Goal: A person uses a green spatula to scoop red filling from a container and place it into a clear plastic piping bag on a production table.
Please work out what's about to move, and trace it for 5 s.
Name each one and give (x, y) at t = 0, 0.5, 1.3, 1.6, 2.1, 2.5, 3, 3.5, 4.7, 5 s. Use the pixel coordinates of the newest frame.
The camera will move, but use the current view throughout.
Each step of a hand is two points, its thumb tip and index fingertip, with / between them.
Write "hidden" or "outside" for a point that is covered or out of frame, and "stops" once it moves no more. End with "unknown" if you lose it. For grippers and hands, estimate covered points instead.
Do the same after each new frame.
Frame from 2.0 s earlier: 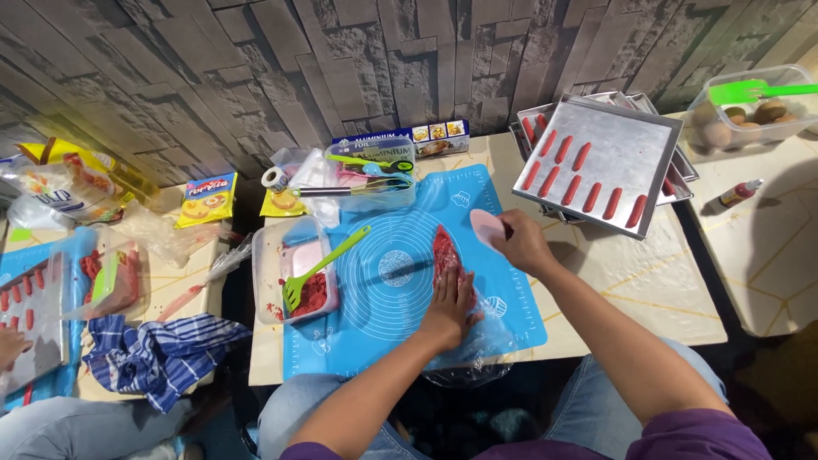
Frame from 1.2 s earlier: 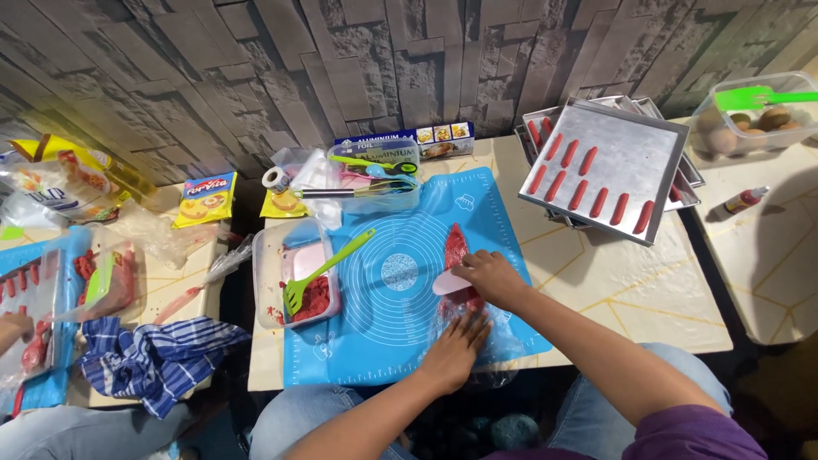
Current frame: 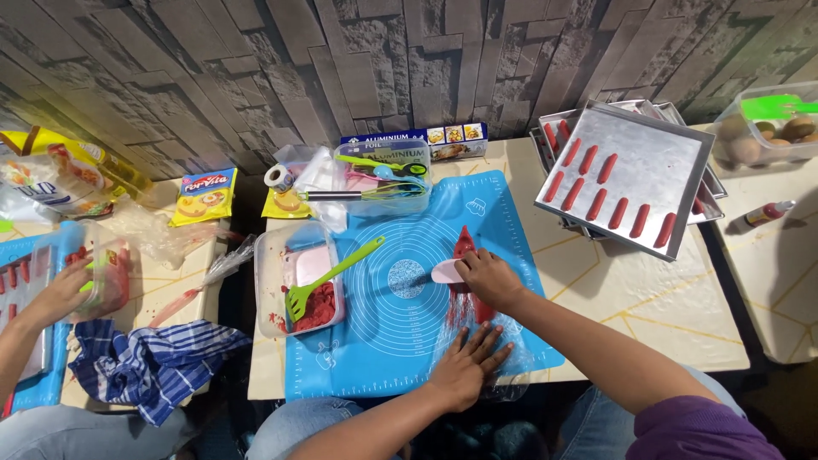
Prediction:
pale pink dough scraper: (451, 271) (471, 280) (466, 260) (461, 270) (452, 264) (452, 255) (463, 249) (473, 293) (473, 288) (458, 295)
left hand: (496, 375)/(513, 343) (495, 374)/(514, 345) (494, 378)/(516, 349) (493, 411)/(497, 353) (469, 429)/(495, 363) (461, 430)/(495, 362) (468, 426)/(494, 364) (492, 403)/(497, 351) (474, 360)/(483, 353) (481, 361)/(480, 364)
right hand: (472, 273)/(461, 261) (485, 282)/(484, 278) (477, 264)/(473, 253) (476, 271)/(473, 266) (470, 272)/(465, 258) (463, 261)/(465, 249) (470, 255)/(468, 244) (499, 289)/(492, 290) (486, 285)/(482, 291) (477, 294)/(465, 280)

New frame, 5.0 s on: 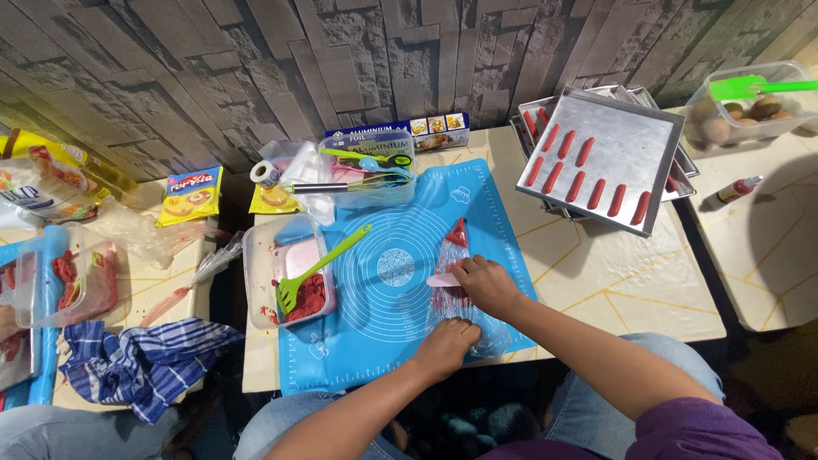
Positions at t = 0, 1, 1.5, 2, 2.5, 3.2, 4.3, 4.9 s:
pale pink dough scraper: (446, 280) (467, 235) (453, 270) (444, 258) (453, 234) (426, 288) (440, 243) (432, 243)
left hand: (471, 342)/(470, 344) (473, 344)/(480, 340) (470, 351)/(487, 348) (472, 352)/(485, 353) (472, 357)/(480, 342) (459, 349)/(465, 345) (464, 345)/(470, 339) (460, 345)/(472, 337)
right hand: (464, 278)/(452, 265) (481, 245)/(478, 239) (475, 272)/(469, 269) (466, 255)/(458, 248) (470, 237)/(473, 241) (445, 285)/(434, 272) (449, 244)/(437, 248) (448, 240)/(446, 238)

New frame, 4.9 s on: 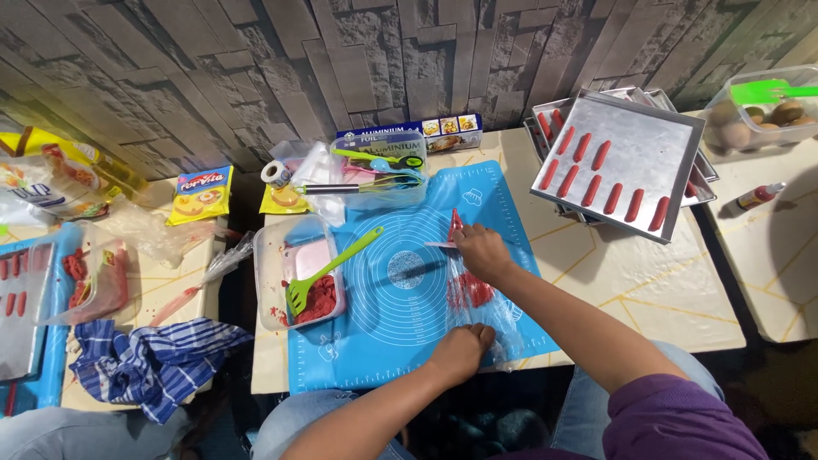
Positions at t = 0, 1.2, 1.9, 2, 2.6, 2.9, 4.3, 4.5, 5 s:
pale pink dough scraper: (445, 245) (467, 284) (465, 283) (462, 290) (452, 282) (448, 269) (456, 264) (458, 260) (472, 256)
left hand: (472, 350)/(484, 342) (507, 368)/(514, 338) (492, 334)/(492, 335) (493, 337)/(493, 337) (494, 338)/(498, 341) (496, 336)/(498, 340) (490, 356)/(503, 354) (492, 358)/(504, 353) (474, 360)/(490, 327)
right hand: (461, 243)/(459, 240) (490, 284)/(484, 283) (482, 282)/(476, 284) (480, 290)/(473, 288) (471, 277)/(466, 276) (468, 264)/(461, 264) (481, 258)/(474, 259) (477, 255)/(474, 254) (487, 257)/(483, 267)

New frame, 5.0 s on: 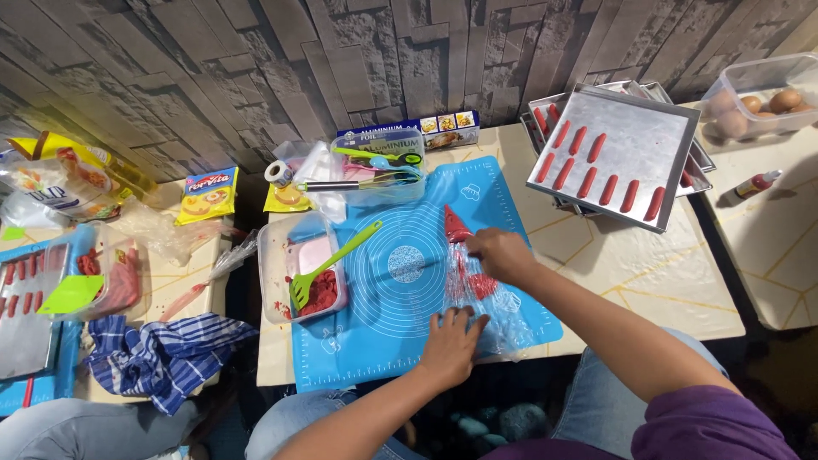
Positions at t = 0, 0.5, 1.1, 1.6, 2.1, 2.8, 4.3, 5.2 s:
pale pink dough scraper: (468, 249) (441, 289) (441, 260) (453, 236) (433, 275) (440, 248) (455, 229) (461, 287)
left hand: (472, 351)/(486, 318) (462, 345)/(475, 333) (457, 351)/(475, 341) (459, 349)/(474, 335) (458, 349)/(473, 340) (460, 351)/(474, 335) (458, 334)/(488, 317) (483, 352)/(502, 328)
right hand: (483, 250)/(479, 259) (462, 281)/(456, 280) (456, 255)/(450, 247) (473, 241)/(465, 241) (457, 272)/(448, 267) (455, 242)/(448, 248) (477, 238)/(469, 235) (482, 283)/(475, 280)

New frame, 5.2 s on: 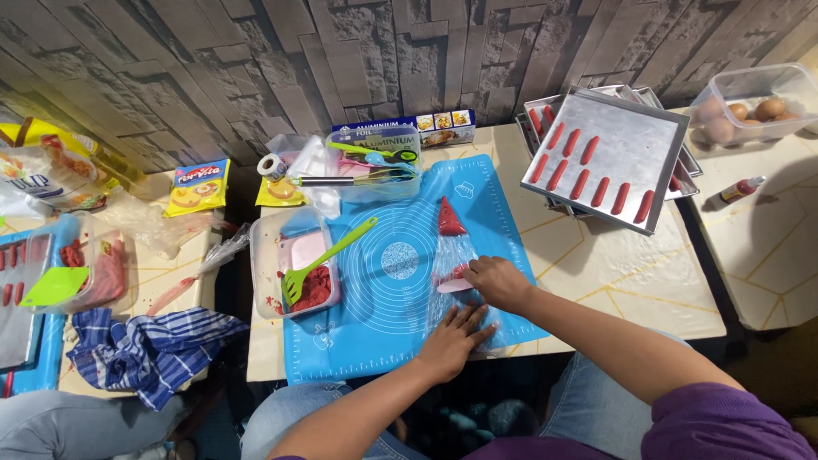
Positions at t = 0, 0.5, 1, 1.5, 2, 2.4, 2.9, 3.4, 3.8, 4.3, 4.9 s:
pale pink dough scraper: (456, 284) (460, 263) (450, 282) (441, 262) (442, 250) (458, 275) (439, 259) (438, 245) (443, 248) (433, 295) (429, 270)
left hand: (477, 349)/(496, 325) (470, 319)/(476, 316) (478, 316)/(479, 321) (480, 319)/(479, 323) (482, 314)/(481, 321) (478, 319)/(477, 324) (472, 331)/(483, 327) (471, 334)/(481, 332) (455, 342)/(481, 321) (479, 375)/(471, 321) (478, 386)/(477, 320)
right hand: (477, 280)/(470, 277) (481, 268)/(478, 265) (471, 274)/(468, 274) (458, 258)/(458, 258) (462, 244)/(457, 247) (484, 273)/(479, 275) (461, 256)/(455, 254) (456, 244)/(453, 241) (461, 251)/(454, 255) (454, 291)/(444, 286) (447, 265)/(442, 261)

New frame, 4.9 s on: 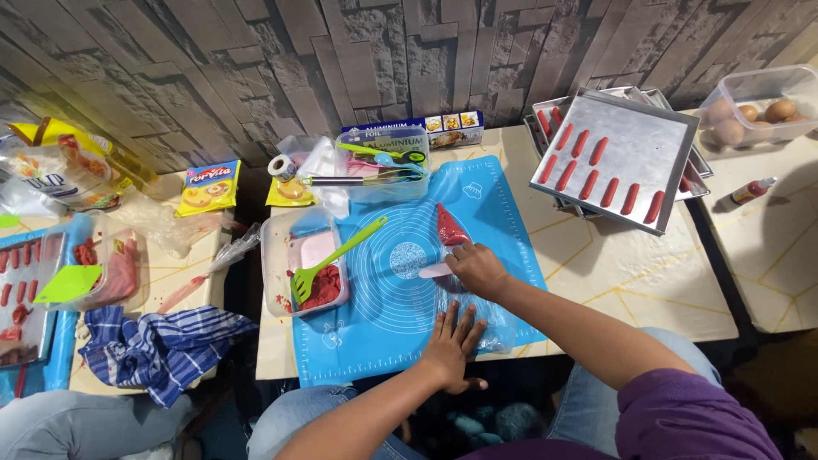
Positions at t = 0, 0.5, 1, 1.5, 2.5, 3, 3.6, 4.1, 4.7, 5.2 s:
pale pink dough scraper: (437, 270) (434, 247) (447, 227) (427, 292) (438, 237) (478, 252) (452, 308) (449, 293) (446, 274) (452, 258)
left hand: (487, 384)/(486, 319) (484, 385)/(486, 320) (455, 327)/(460, 306) (441, 337)/(446, 317) (432, 335)/(435, 320) (459, 358)/(469, 321) (478, 391)/(480, 328) (477, 388)/(484, 326) (479, 387)/(485, 325) (466, 359)/(463, 304)
right hand: (455, 265)/(450, 260) (451, 243)/(444, 237) (456, 239)/(458, 230) (448, 283)/(445, 285) (449, 237)/(441, 235) (490, 267)/(492, 253) (472, 307)/(467, 301) (465, 294)/(459, 280) (465, 271)/(460, 268) (456, 264)/(436, 254)

